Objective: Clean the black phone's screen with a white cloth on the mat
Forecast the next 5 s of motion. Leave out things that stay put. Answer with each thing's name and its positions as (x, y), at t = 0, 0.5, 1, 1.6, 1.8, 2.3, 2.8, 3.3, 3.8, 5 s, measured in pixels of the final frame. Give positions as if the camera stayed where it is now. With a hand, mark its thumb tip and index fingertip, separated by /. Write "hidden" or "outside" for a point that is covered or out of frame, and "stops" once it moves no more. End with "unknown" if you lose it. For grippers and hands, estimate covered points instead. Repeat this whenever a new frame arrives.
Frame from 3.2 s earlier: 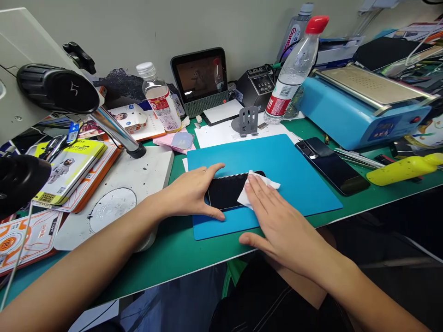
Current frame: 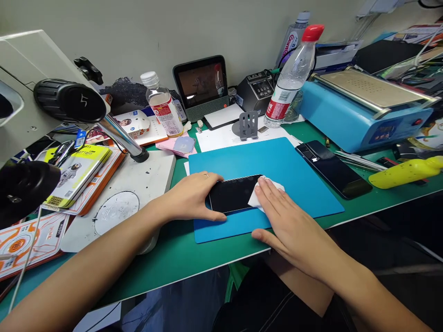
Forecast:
black smartphone with silver edges: (237, 194) (241, 185) (220, 178) (216, 173) stops
white cleaning cloth: (263, 191) (271, 188) (262, 197) stops
left hand: (226, 219)/(223, 185) (227, 200)/(226, 158) (227, 200)/(220, 144) (226, 194)/(215, 135) (226, 194)/(215, 136) (227, 196)/(216, 137) (226, 196)/(215, 138) (226, 196)/(216, 139) (226, 197)/(215, 139) (224, 195)/(216, 145)
right hand: (249, 230)/(253, 186) (259, 208)/(272, 166) (220, 189)/(216, 146) (214, 177)/(193, 150) (212, 177)/(194, 153) (217, 177)/(202, 166) (217, 178)/(194, 154) (217, 178)/(193, 154) (220, 181)/(193, 157) (225, 180)/(192, 150)

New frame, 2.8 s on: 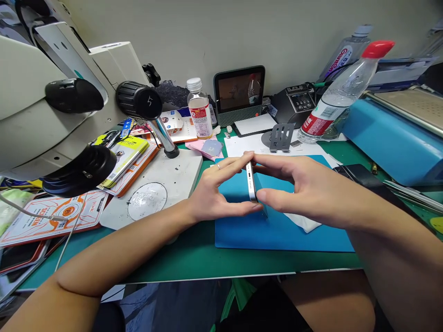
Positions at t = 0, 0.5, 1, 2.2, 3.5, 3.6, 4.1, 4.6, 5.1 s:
black smartphone with silver edges: (254, 186) (254, 187) (254, 186) (252, 187) (248, 189) (248, 189) (251, 188) (266, 198) (267, 205)
clear glass screen protector: hidden hidden hidden (262, 186) (257, 190) (258, 190) (304, 161) (288, 167) (275, 173)
left hand: (262, 209)/(262, 151) (261, 210)/(263, 152) (261, 211)/(262, 152) (258, 208)/(259, 158) (260, 209)/(250, 166) (260, 209)/(249, 166) (259, 201)/(240, 161) (262, 215)/(246, 177) (254, 220)/(242, 190)
right hand: (255, 190)/(233, 162) (256, 191)/(232, 162) (258, 193)/(233, 166) (264, 193)/(233, 159) (254, 200)/(232, 161) (254, 201)/(231, 162) (322, 153)/(320, 107) (311, 171)/(312, 140) (302, 184)/(299, 151)

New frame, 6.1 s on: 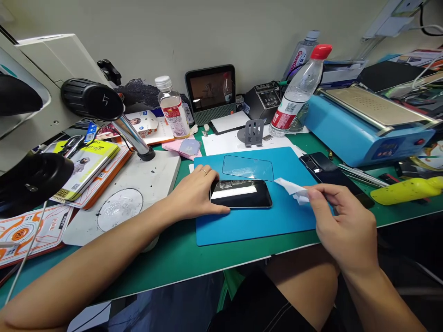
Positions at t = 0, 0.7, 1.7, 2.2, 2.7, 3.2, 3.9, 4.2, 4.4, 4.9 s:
white cleaning cloth: (294, 191) (269, 201) (267, 200) (263, 197) (255, 190) (253, 189) (256, 201) (247, 193) (256, 203) (246, 198)
right hand: (307, 192)/(304, 190) (255, 246)/(261, 200) (242, 236)/(257, 192) (241, 238)/(253, 195) (237, 228)/(245, 190) (233, 227)/(243, 189) (239, 237)/(244, 198) (219, 235)/(237, 191) (236, 247)/(243, 200) (223, 246)/(233, 197)

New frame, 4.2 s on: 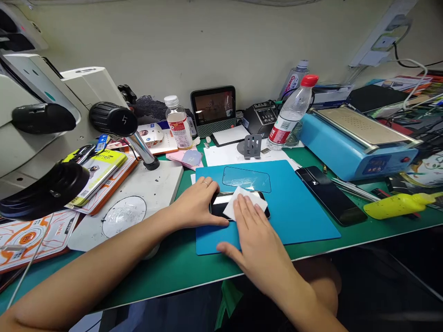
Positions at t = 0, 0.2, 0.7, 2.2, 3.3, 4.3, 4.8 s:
black smartphone with silver edges: (233, 203) (236, 205) (235, 204) (240, 200) (245, 203) (237, 206) (237, 206)
white cleaning cloth: (244, 203) (252, 213) (243, 208) (236, 212) (222, 204) (253, 211) (256, 212)
left hand: (228, 223)/(217, 199) (229, 224)/(217, 198) (228, 224)/(216, 201) (206, 189)/(212, 186) (206, 187)/(208, 192) (208, 189)/(209, 195) (212, 195)/(214, 195)
right hand: (217, 243)/(235, 200) (233, 256)/(240, 210) (221, 254)/(231, 207) (223, 264)/(225, 211) (193, 267)/(210, 205) (234, 258)/(245, 210) (229, 262)/(246, 210)

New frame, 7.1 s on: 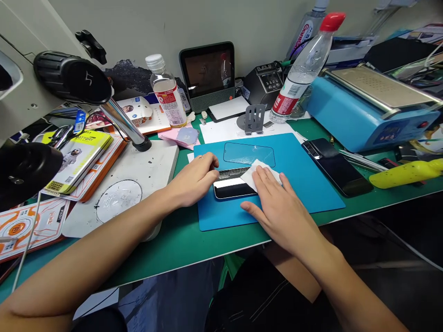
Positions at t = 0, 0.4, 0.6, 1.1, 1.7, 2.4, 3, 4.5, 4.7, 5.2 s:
black smartphone with silver edges: (239, 184) (239, 184) (240, 183) (251, 181) (240, 183) (251, 179) (247, 179) stops
white cleaning cloth: (260, 175) (261, 171) (264, 176) (225, 186) (265, 186) (230, 181) (238, 187) (230, 185) (233, 188) (228, 185)
left hand: (215, 169)/(215, 172) (215, 168)/(216, 172) (216, 168)/(216, 172) (211, 165)/(214, 169) (212, 164)/(215, 171) (213, 161)/(214, 169) (213, 163)/(217, 168) (212, 160)/(214, 163) stops
right hand: (241, 204)/(252, 172) (240, 195)/(256, 168) (230, 202)/(253, 170) (196, 240)/(212, 186) (249, 219)/(259, 184) (194, 215)/(216, 179) (220, 224)/(222, 193) (219, 220)/(218, 194) (223, 220)/(218, 195) (218, 221)/(216, 192)

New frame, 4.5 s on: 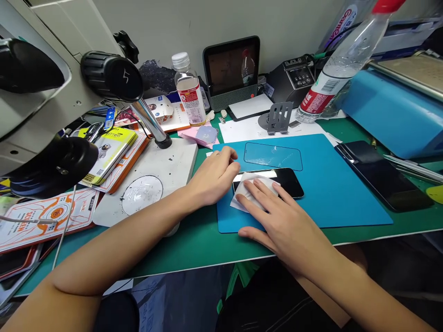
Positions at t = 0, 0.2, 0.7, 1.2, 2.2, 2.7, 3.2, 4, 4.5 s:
black smartphone with silver edges: (271, 183) (271, 184) (273, 183) (261, 187) (264, 188) (264, 187) (268, 187) (264, 187) (280, 185)
white cleaning cloth: (253, 189) (255, 192) (250, 189) (291, 177) (298, 185) (294, 175) (309, 206) (296, 183) (252, 176)
left hand: (235, 161)/(236, 164) (236, 162)/(237, 165) (235, 161)/(236, 167) (238, 167)/(239, 171) (239, 170)/(240, 172) (239, 168)/(240, 172) (238, 168)/(239, 173) (238, 171)/(241, 176) (232, 163)/(235, 167)
right hand: (240, 226)/(238, 197) (244, 225)/(239, 198) (240, 226)/(237, 196) (262, 213)/(272, 176) (260, 227)/(279, 187) (261, 203)/(278, 173) (285, 240)/(293, 202) (271, 205)/(282, 175) (215, 212)/(235, 172)

